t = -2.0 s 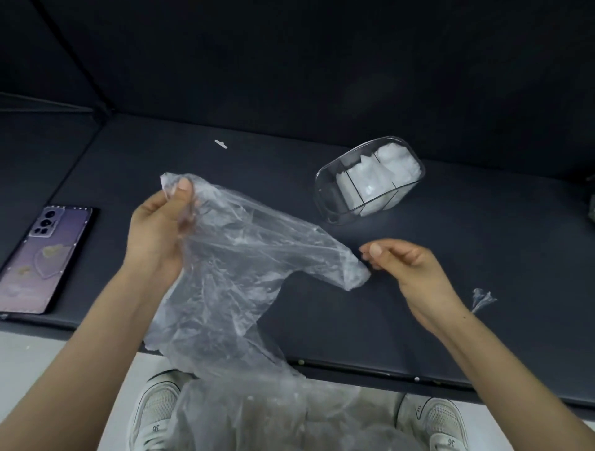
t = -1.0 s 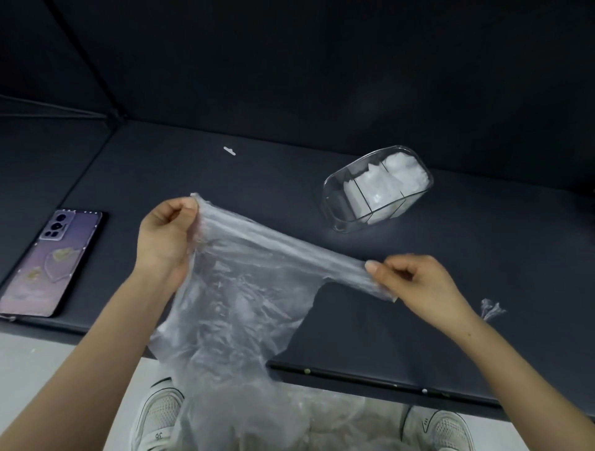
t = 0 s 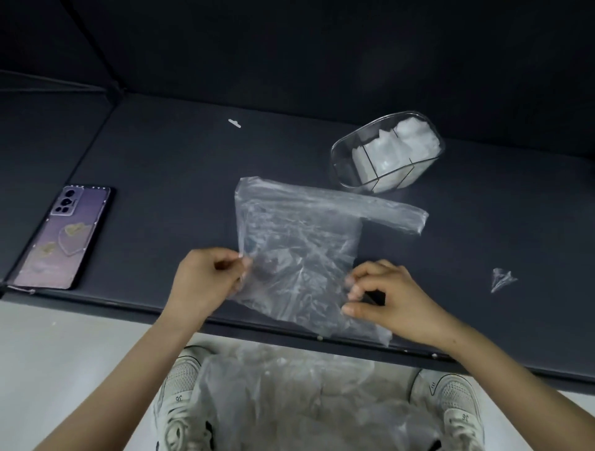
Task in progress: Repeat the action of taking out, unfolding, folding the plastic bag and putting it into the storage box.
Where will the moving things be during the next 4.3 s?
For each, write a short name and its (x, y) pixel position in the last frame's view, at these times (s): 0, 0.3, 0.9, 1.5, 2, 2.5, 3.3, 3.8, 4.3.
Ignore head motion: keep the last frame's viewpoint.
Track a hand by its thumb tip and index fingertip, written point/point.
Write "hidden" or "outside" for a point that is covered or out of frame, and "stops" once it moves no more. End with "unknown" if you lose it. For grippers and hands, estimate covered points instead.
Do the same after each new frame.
translucent plastic bag: (299, 256) (294, 231) (299, 232) (300, 225) (300, 225) (288, 220) (304, 234) (305, 239) (316, 258)
left hand: (247, 258)/(246, 277) (221, 230)/(228, 234) (229, 225)/(227, 232) (228, 249)/(231, 242) (237, 254)/(226, 255) (215, 259)/(225, 253) (234, 257)/(234, 258) (229, 260)/(226, 250) (295, 280)/(285, 239)
right hand: (335, 315)/(350, 313) (383, 280)/(398, 289) (389, 271)/(410, 270) (388, 266)/(409, 270) (334, 260)/(354, 234) (323, 254)/(331, 250) (373, 277)/(383, 270) (400, 294)/(406, 277) (350, 252)/(351, 221)

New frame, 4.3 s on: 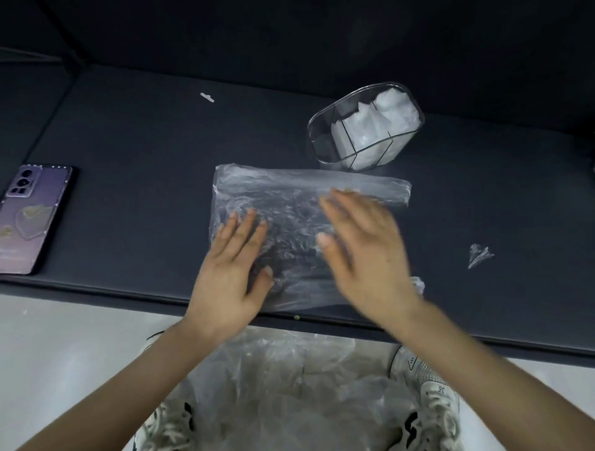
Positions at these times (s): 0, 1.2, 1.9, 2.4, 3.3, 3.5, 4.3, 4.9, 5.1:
translucent plastic bag: (290, 237) (280, 243) (286, 236) (289, 238) (305, 240) (309, 240) (319, 241) (319, 236) (320, 245)
left hand: (269, 260)/(260, 219) (273, 209)/(257, 172) (271, 266)/(262, 231) (262, 258)/(266, 235) (238, 219)/(231, 205) (279, 229)/(276, 204) (296, 239)/(285, 193) (287, 254)/(284, 218) (270, 262)/(269, 251)
right hand: (323, 229)/(326, 197) (281, 201)/(288, 172) (307, 263)/(314, 233) (306, 305)/(312, 305) (330, 204)/(330, 214) (328, 201)/(325, 211) (384, 250)/(398, 222) (324, 261)/(325, 267) (333, 253)/(330, 262)

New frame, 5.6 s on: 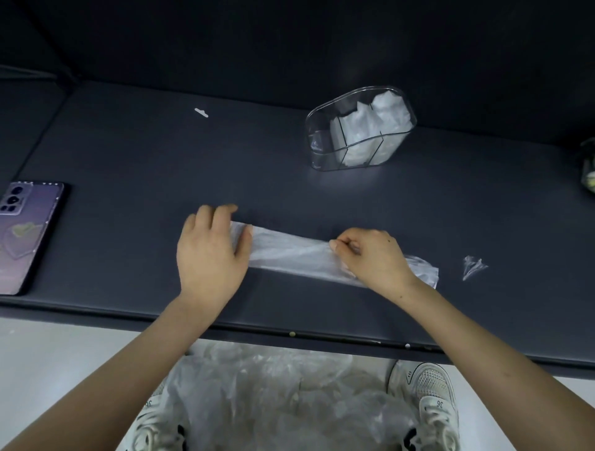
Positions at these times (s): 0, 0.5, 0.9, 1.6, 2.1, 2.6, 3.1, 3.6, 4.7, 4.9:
translucent plastic bag: (311, 259) (321, 259) (323, 261) (324, 259) (312, 233) (308, 244) (287, 253) (295, 261) (300, 261) (300, 262)
left hand: (242, 224)/(229, 213) (293, 259)/(286, 226) (292, 260)/(279, 223) (321, 286)/(317, 256) (310, 238)/(307, 267) (316, 278)/(307, 242) (268, 209)/(252, 187) (274, 234)/(278, 216) (276, 257)/(276, 229) (277, 257)/(277, 229)
right hand: (331, 238)/(333, 248) (346, 229)/(347, 223) (368, 270)/(368, 243) (351, 260)/(361, 264) (362, 233)/(348, 216) (326, 238)/(327, 251) (310, 258)/(317, 265) (317, 259)/(326, 264) (325, 274)/(327, 241) (337, 263)/(342, 232)

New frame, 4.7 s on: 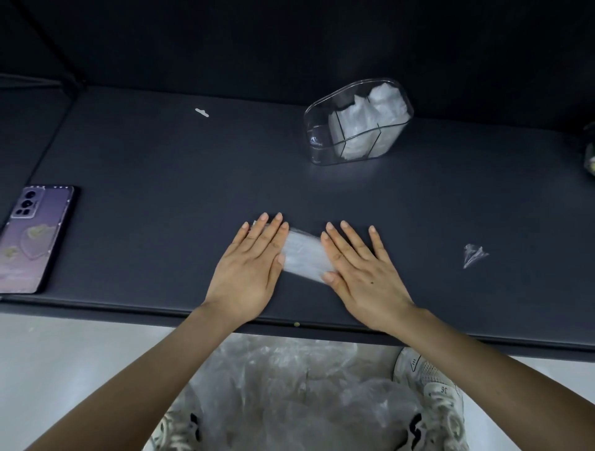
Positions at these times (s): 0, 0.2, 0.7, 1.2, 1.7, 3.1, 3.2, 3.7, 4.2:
translucent plastic bag: (302, 254) (302, 255) (295, 252) (305, 253) (301, 247) (291, 226) (292, 225) (284, 239) (356, 173)
left hand: (279, 250)/(278, 223) (280, 251)/(279, 224) (282, 248)/(280, 221) (282, 255)/(285, 226) (277, 243)/(274, 215) (275, 223)/(280, 218) (268, 214)/(282, 215) (280, 242)/(275, 210) (306, 188)/(294, 160)
right hand: (327, 266)/(328, 234) (338, 255)/(342, 225) (305, 261)/(306, 229) (351, 250)/(357, 242) (338, 244)/(340, 244) (299, 223)/(295, 215) (302, 220)/(297, 213) (305, 225)/(294, 201) (362, 166)/(365, 160)

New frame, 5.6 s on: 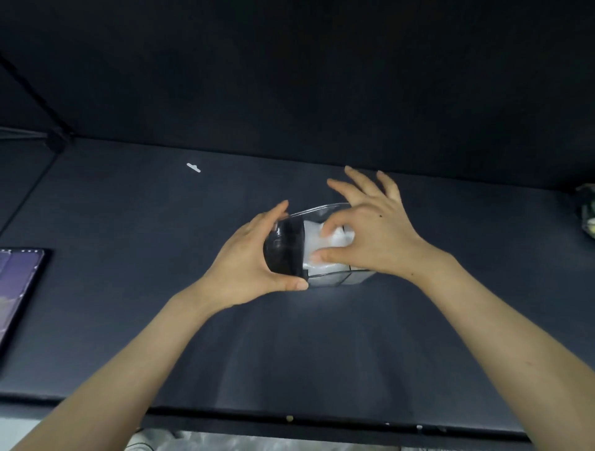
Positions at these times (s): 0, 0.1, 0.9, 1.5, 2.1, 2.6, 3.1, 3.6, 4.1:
translucent plastic bag: (321, 244) (323, 247) (325, 247) (326, 247) (335, 221) hidden hidden hidden hidden
clear plastic storage box: (322, 246) (322, 247) (328, 249) (330, 248) (337, 217) (341, 198) stops
translucent plastic bag: hidden hidden hidden hidden hidden hidden hidden outside (266, 382)
left hand: (309, 291)/(292, 199) (308, 293)/(292, 201) (309, 288)/(289, 200) (309, 286)/(290, 200) (317, 251)/(297, 178) (262, 300)/(247, 265) (237, 339)/(229, 296) (234, 333)/(227, 295) (177, 318)/(233, 300)
right hand: (307, 255)/(318, 237) (312, 264)/(317, 236) (305, 263)/(309, 230) (321, 260)/(311, 226) (364, 239)/(368, 201) outside/(340, 449) outside outside (300, 266)/(303, 275)

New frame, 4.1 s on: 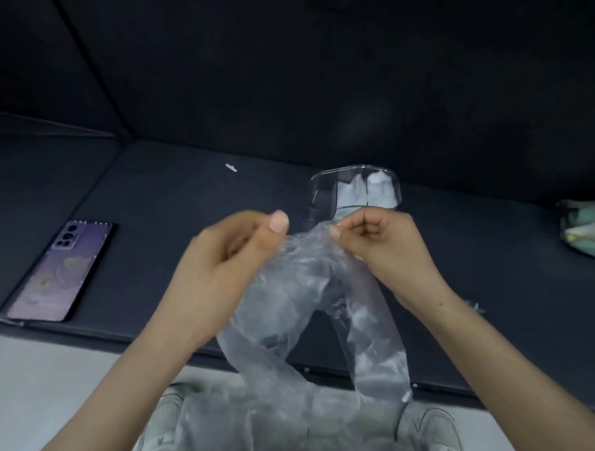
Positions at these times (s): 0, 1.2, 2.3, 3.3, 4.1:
translucent plastic bag: (307, 298) (311, 284) (289, 277) (312, 287) (293, 291)
left hand: (277, 220)/(291, 236) (267, 220)/(259, 205) (244, 242)/(258, 229) (244, 224)/(248, 226) (310, 228)/(305, 230)
right hand: (328, 231)/(331, 236) (339, 256)/(347, 227) (318, 258)/(318, 225) (378, 254)/(383, 252) (363, 241)/(349, 226)

